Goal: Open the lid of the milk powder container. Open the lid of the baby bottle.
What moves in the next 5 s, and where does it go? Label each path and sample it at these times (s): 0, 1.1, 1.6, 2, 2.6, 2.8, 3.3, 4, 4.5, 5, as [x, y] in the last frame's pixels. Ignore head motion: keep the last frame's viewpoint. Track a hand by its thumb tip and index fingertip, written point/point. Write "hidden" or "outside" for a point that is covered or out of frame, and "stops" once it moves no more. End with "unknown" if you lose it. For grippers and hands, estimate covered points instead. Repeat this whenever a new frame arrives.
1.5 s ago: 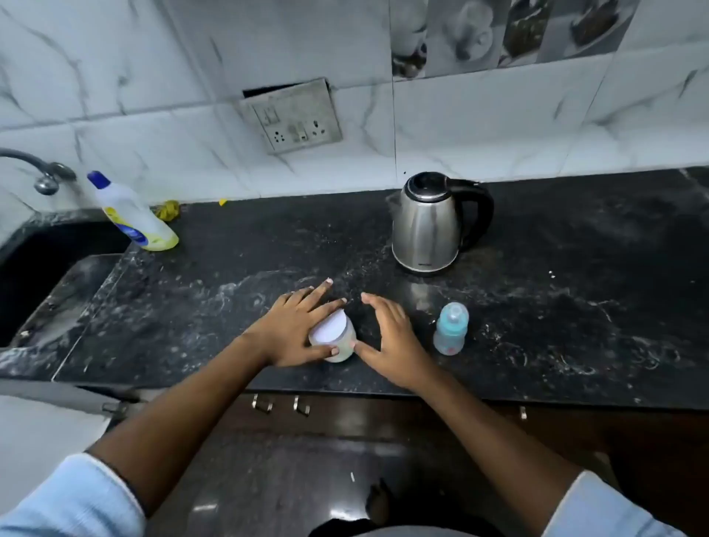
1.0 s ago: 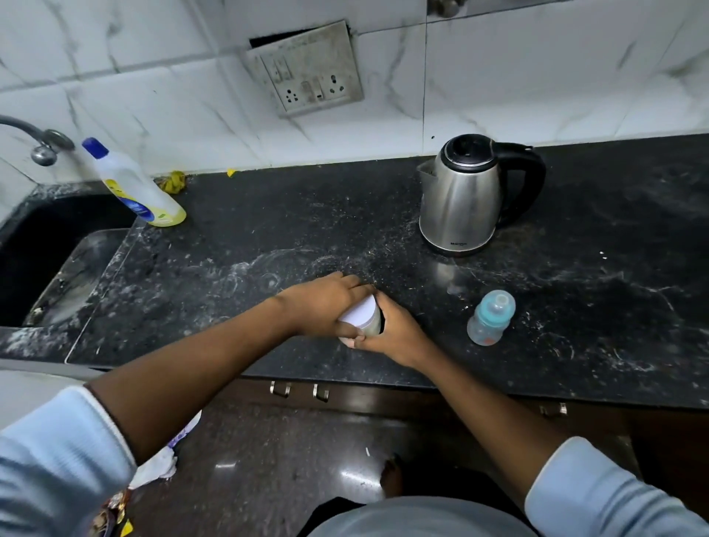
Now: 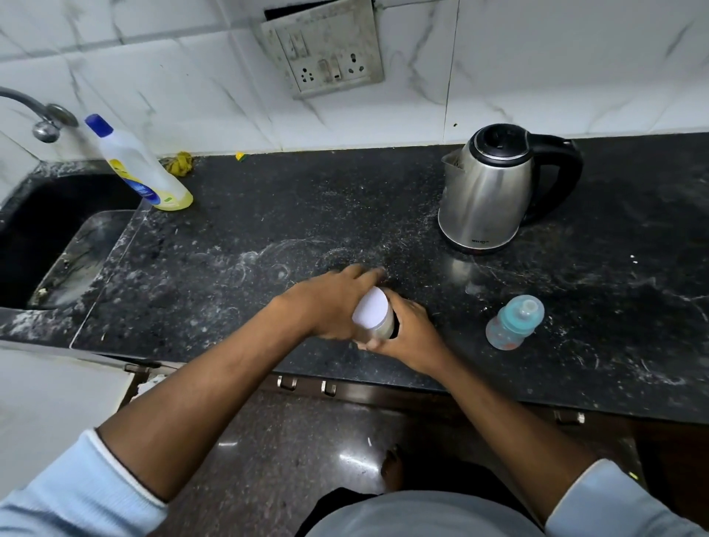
lavender round lid: [369, 307] [318, 316] stops
clear milk powder jar: [380, 324] [366, 317] stops
clear baby bottle: [507, 331] [507, 331] [507, 331] [507, 331] [498, 331] [505, 332] [506, 332] [509, 332] [518, 332] [532, 302]
clear bottle cap: [527, 310] [527, 310] [527, 310] [535, 306] [549, 300] [554, 297] [610, 302] [628, 315] stops
teal nipple ring: [520, 318] [520, 318] [520, 318] [520, 318] [520, 318] [524, 320] [527, 319] [535, 322] [550, 303] [537, 256]
left hand: [372, 340]/[381, 276] [334, 340]/[284, 272] [314, 299]/[249, 255] [533, 349]/[490, 282] [531, 347]/[520, 328] [536, 344]/[514, 314] [536, 345]/[514, 309] [523, 341]/[521, 309] [544, 338]/[538, 308] [550, 293]/[542, 278]
right hand: [355, 346]/[371, 294] [356, 349]/[372, 292] [364, 340]/[391, 277] [526, 295]/[534, 274] [517, 317]/[524, 307] [553, 303]/[531, 284] [585, 317]/[607, 310] [502, 338]/[520, 307] [518, 313]/[534, 290] [564, 271]/[535, 252]

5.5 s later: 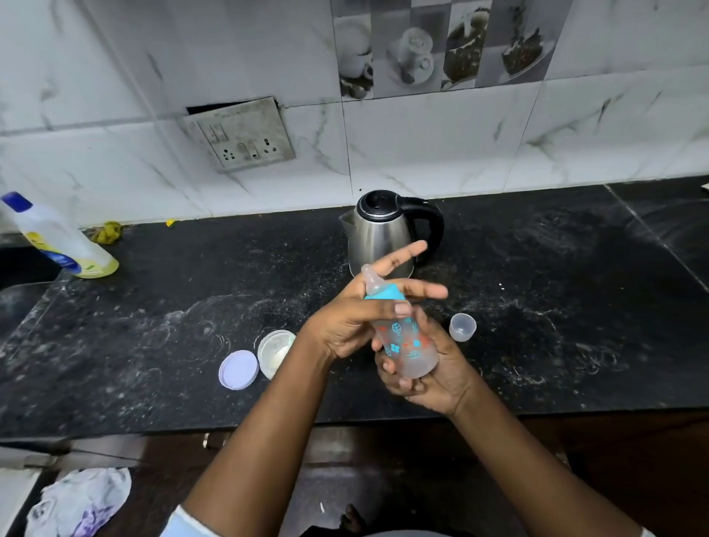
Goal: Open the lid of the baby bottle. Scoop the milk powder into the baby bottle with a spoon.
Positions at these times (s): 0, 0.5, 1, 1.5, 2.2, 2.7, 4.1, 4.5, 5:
clear baby bottle: [407, 341] [402, 323] [418, 339] [410, 332] [395, 349] stops
teal nipple ring: [383, 292] [380, 290] [412, 292] [402, 293] [368, 288] [404, 322] hidden [463, 359] [463, 359]
left hand: [420, 305]/[424, 250] [415, 285]/[400, 249] [416, 309]/[422, 274] [414, 311]/[412, 280] [384, 301]/[360, 271] [418, 340]/[391, 275] [327, 338]/[310, 312] [303, 379]/[267, 337] [303, 375]/[272, 335]
right hand: [413, 313]/[373, 346] [377, 339]/[387, 315] [408, 334]/[389, 330] [392, 336]/[389, 311] [383, 369]/[394, 339] [415, 340]/[419, 308] [417, 340]/[419, 317] [285, 339]/[273, 347] [295, 336]/[291, 334]

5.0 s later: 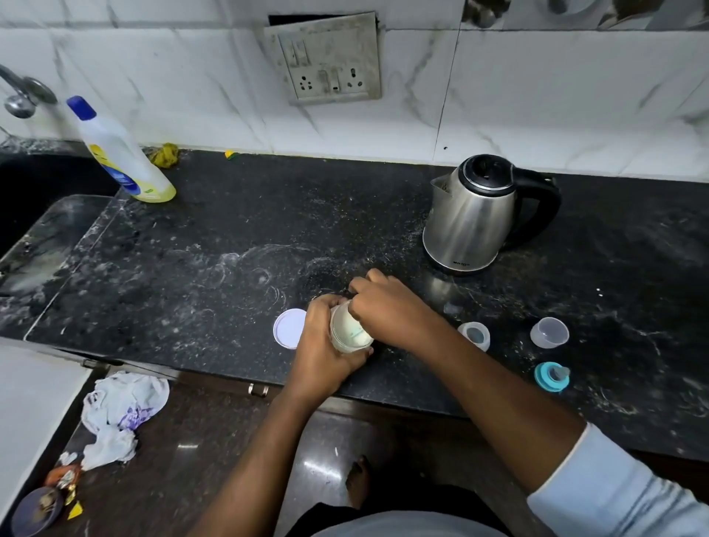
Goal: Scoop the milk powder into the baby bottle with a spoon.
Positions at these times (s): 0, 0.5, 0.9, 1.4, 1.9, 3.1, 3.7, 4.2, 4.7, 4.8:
mint green scoop: [357, 330] [346, 318] [344, 325] [351, 329] [358, 333] [358, 327] [365, 316] [372, 303] [520, 307] [526, 316]
left hand: [369, 354]/[341, 305] [365, 355]/[339, 291] [360, 361]/[337, 288] [364, 358]/[343, 284] [366, 360]/[346, 287] [370, 362]/[347, 288] [362, 357]/[332, 291] [363, 359]/[332, 291] [494, 375]/[469, 315] [499, 376]/[471, 322]
right hand: [365, 311]/[358, 307] [365, 307]/[361, 299] [354, 319]/[352, 322] [362, 326]/[357, 332] [366, 320]/[351, 323] [371, 314]/[361, 311] [388, 308]/[383, 302] [397, 298]/[392, 291] [545, 318]/[548, 311] [550, 327]/[554, 320]

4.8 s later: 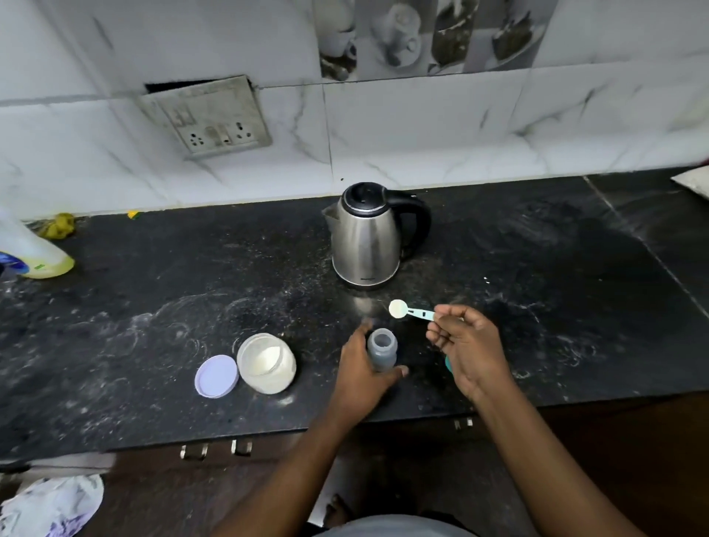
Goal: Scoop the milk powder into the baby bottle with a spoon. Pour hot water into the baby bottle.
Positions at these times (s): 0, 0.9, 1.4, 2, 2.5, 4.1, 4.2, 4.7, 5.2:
clear baby bottle: [382, 349] [386, 327] [385, 328] [384, 329] [387, 335] [382, 352] [383, 351] [385, 351] [376, 342]
mint green scoop: [413, 312] [408, 291] [406, 296] [405, 299] [409, 304] [268, 359] stops
left hand: [408, 371]/[378, 329] [404, 336]/[387, 307] [402, 336]/[384, 306] [402, 338]/[384, 308] [404, 344]/[388, 314] [398, 365]/[380, 339] [401, 366]/[383, 336] [399, 365]/[383, 335] [396, 352]/[378, 324]
right hand: [436, 317]/[436, 311] [439, 297]/[439, 288] [439, 301]/[439, 293] [438, 305]/[435, 297] [443, 311]/[439, 304] [334, 265]/[327, 267] [378, 233]/[372, 235] [420, 187]/[418, 211] [419, 189]/[410, 209]

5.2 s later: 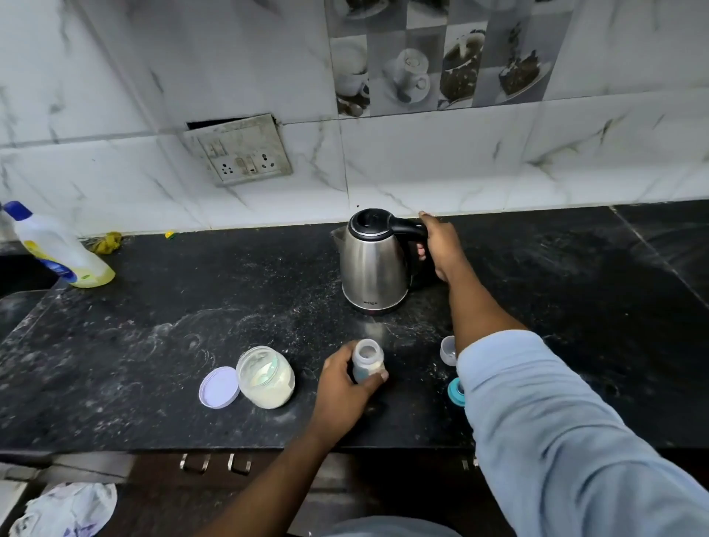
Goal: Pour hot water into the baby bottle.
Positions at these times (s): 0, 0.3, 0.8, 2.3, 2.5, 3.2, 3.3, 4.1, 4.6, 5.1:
clear baby bottle: [368, 361] [358, 344] [349, 307] [375, 335] [373, 334] [368, 336] [368, 336] [365, 335] [368, 335] [370, 333]
steel electric kettle: [374, 261] [389, 262] [443, 235] [472, 277] [472, 274] [465, 272] stops
left hand: [390, 373]/[374, 344] [375, 363]/[355, 331] [365, 328]/[350, 289] [392, 357]/[381, 312] [389, 357]/[377, 313] [384, 357]/[371, 316] [384, 356]/[371, 315] [381, 355]/[369, 315] [384, 355]/[372, 316] [386, 354]/[374, 314]
right hand: [423, 214]/[414, 233] [439, 217]/[436, 229] [495, 144]/[491, 169] [488, 159]/[532, 174] [487, 156]/[531, 172] [481, 154]/[524, 170] [481, 153]/[522, 169] [478, 151]/[518, 173] [478, 154]/[516, 177] [480, 159]/[515, 175]

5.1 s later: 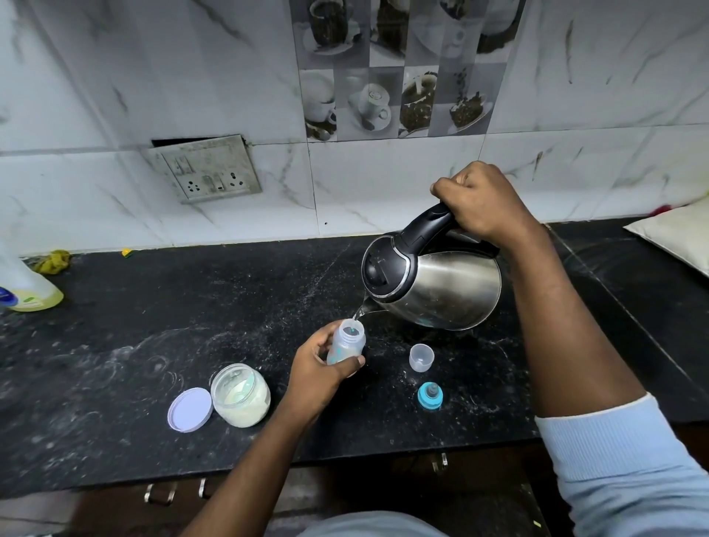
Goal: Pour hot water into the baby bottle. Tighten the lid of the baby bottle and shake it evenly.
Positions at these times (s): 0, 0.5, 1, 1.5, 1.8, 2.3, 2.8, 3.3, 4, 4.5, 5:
clear baby bottle: [347, 344] [347, 344] [346, 339] [345, 332] [343, 343] [343, 377] [337, 381] [345, 372] [361, 378] [368, 370] [368, 370]
teal nipple ring: [430, 395] [430, 395] [430, 395] [430, 395] [430, 395] [430, 395] [430, 395] [430, 395] [421, 385] [379, 353] [374, 344]
steel electric kettle: [433, 281] [434, 282] [426, 282] [416, 281] [396, 272] [350, 273] [339, 280] stops
left hand: [362, 363]/[350, 326] [364, 362]/[352, 325] [362, 356]/[349, 319] [362, 348]/[348, 311] [359, 361]/[345, 326] [358, 396]/[343, 364] [350, 401]/[337, 367] [358, 391]/[347, 356] [377, 397]/[365, 361] [390, 384]/[376, 347] [385, 383]/[377, 342]
right hand: [440, 188]/[470, 202] [440, 190]/[471, 201] [434, 192]/[462, 202] [431, 195]/[458, 212] [442, 196]/[446, 214] [405, 234]/[397, 241] [389, 245]/[385, 252] [439, 307]/[443, 307] [416, 390]/[419, 372] [391, 361]/[363, 341] [377, 358]/[358, 315]

